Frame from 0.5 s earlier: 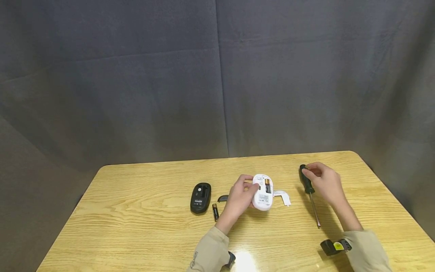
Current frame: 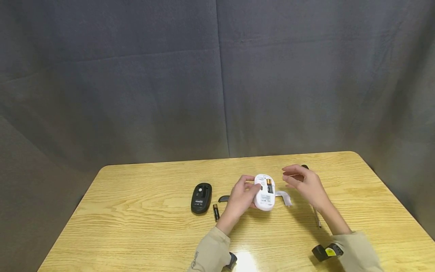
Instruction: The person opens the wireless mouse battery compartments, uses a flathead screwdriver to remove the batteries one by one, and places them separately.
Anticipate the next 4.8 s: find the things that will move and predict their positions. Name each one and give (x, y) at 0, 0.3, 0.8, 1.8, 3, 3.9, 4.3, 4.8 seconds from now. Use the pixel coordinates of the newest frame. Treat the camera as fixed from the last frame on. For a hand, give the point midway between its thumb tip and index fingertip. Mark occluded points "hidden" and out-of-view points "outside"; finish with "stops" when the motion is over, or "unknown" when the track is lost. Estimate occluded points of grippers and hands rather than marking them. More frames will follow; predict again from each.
right hand: (280, 172) (271, 174) (266, 176) stops

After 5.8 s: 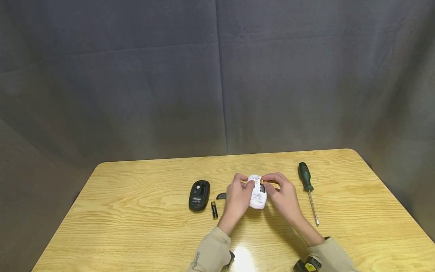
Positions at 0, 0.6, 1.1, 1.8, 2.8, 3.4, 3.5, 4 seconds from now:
black and copper battery: (262, 186) (264, 186) (265, 184) (268, 184) (275, 184) (275, 191) (275, 196) hidden
right hand: (261, 179) (263, 177) (261, 176) (266, 171) (270, 173) (270, 182) (269, 185) unknown

